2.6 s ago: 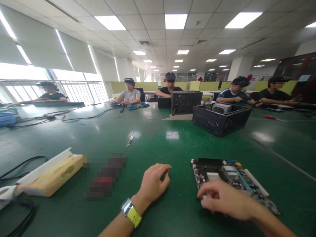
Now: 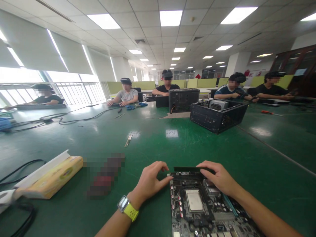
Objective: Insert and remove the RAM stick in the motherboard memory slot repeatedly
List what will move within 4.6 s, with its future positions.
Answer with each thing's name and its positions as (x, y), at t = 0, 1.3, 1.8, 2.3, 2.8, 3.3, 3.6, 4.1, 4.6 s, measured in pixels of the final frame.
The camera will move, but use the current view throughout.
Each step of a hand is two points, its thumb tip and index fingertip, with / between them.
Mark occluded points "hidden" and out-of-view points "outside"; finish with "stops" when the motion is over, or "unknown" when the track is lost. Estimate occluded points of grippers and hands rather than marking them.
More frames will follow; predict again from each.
black motherboard: (208, 205) (208, 206) (208, 206) (208, 205) (231, 169) (232, 169) (212, 198) stops
green RAM stick: (188, 169) (186, 174) (186, 174) (188, 173) (210, 150) (210, 150) (188, 169) (191, 170) (191, 170)
left hand: (170, 179)/(170, 173) (171, 175)/(175, 174) (172, 175)/(176, 175) (171, 174)/(174, 170) (168, 171)/(171, 167) (170, 173)/(173, 170) (174, 179)/(175, 177) (178, 189)/(182, 173) (179, 190)/(183, 174)
right hand: (202, 171)/(196, 171) (202, 171)/(197, 172) (201, 173)/(196, 172) (188, 195)/(188, 191) (204, 175)/(206, 179) (209, 183)/(210, 188) (203, 177)/(199, 172) (207, 167)/(203, 165) (206, 168)/(204, 168)

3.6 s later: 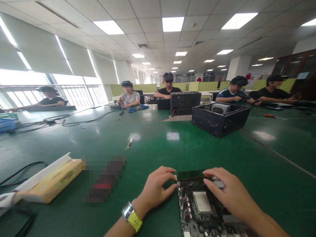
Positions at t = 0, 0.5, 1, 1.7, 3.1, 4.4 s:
black motherboard: (215, 207) (215, 208) (215, 208) (215, 208) (215, 209) (243, 159)
green RAM stick: (191, 175) (193, 175) (193, 176) (193, 176) (193, 176) (223, 145)
left hand: (176, 186)/(177, 183) (180, 196)/(184, 179) (181, 197)/(185, 180) (181, 197)/(184, 179) (180, 196)/(184, 179) (170, 177)/(170, 182)
right hand: (206, 184)/(202, 178) (209, 173)/(206, 171) (209, 174)/(207, 173) (209, 174)/(207, 173) (210, 171)/(207, 173) (221, 167)/(223, 171)

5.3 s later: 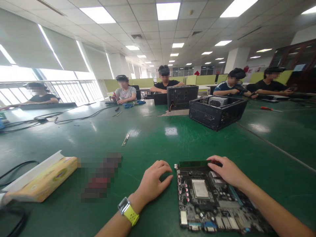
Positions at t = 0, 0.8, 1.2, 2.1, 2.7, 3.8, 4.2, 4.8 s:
black motherboard: (213, 195) (209, 207) stops
green RAM stick: (194, 165) (188, 173) stops
left hand: (170, 177)/(173, 174) (173, 181)/(176, 182) stops
right hand: (209, 164)/(206, 162) (205, 171)/(201, 170) stops

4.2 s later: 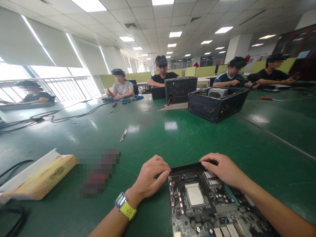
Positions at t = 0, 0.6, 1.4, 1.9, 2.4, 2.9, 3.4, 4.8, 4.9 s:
black motherboard: (208, 198) (208, 198) (208, 198) (208, 198) (222, 167) (232, 146) (201, 188) (202, 192) (202, 192)
green RAM stick: (186, 167) (186, 167) (186, 167) (186, 167) (188, 166) (188, 166) (179, 161) (186, 161) (186, 161)
left hand: (168, 173)/(173, 175) (169, 174)/(174, 174) (169, 174)/(174, 174) (166, 170)/(172, 169) (162, 164)/(167, 162) (165, 167)/(169, 162) (172, 179)/(171, 164) (169, 174)/(174, 163) (169, 174)/(174, 163)

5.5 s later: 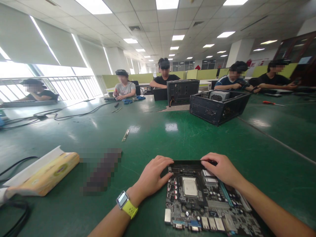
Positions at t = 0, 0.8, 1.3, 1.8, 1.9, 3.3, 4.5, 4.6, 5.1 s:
black motherboard: (203, 194) (204, 193) (234, 170) (233, 163) (211, 185) stops
green RAM stick: (188, 163) (212, 145) (212, 145) (212, 145) (212, 145) (191, 158) stops
left hand: (172, 174)/(176, 164) (165, 165)/(166, 158) (164, 164)/(164, 162) (167, 167)/(167, 166) (168, 167)/(168, 165) (179, 184)/(179, 158) stops
right hand: (204, 162)/(201, 164) (181, 193)/(186, 194) (196, 170)/(196, 170) (204, 174)/(209, 183) (194, 192)/(186, 191) (206, 156)/(202, 158) stops

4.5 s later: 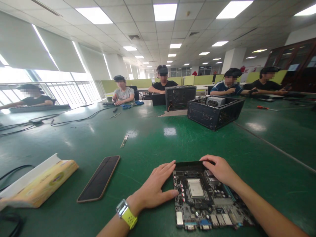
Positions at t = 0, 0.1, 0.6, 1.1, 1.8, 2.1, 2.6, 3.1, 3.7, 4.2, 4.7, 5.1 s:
black motherboard: (209, 194) (209, 194) (209, 194) (211, 194) (222, 176) (247, 144) (250, 147) (207, 194) (206, 201) stops
green RAM stick: (189, 164) (189, 164) (189, 165) (229, 134) (229, 134) (229, 134) (229, 134) (186, 174) (186, 171) stops
left hand: (178, 195)/(177, 166) (177, 194)/(177, 166) (176, 193)/(176, 166) (176, 188)/(174, 162) (162, 168)/(161, 162) (163, 169)/(163, 164) (166, 171)/(165, 166) (173, 183)/(173, 177) (169, 176)/(169, 172) (169, 174)/(175, 175) (171, 178)/(175, 174) (171, 179)/(176, 174)
right hand: (205, 163)/(200, 163) (205, 163)/(200, 164) (205, 163)/(200, 163) (174, 208)/(179, 196) (189, 187)/(192, 186) (231, 149)/(230, 147) (225, 153)/(226, 155) outside/(190, 201) (201, 170)/(198, 166) (201, 169)/(197, 170) stops

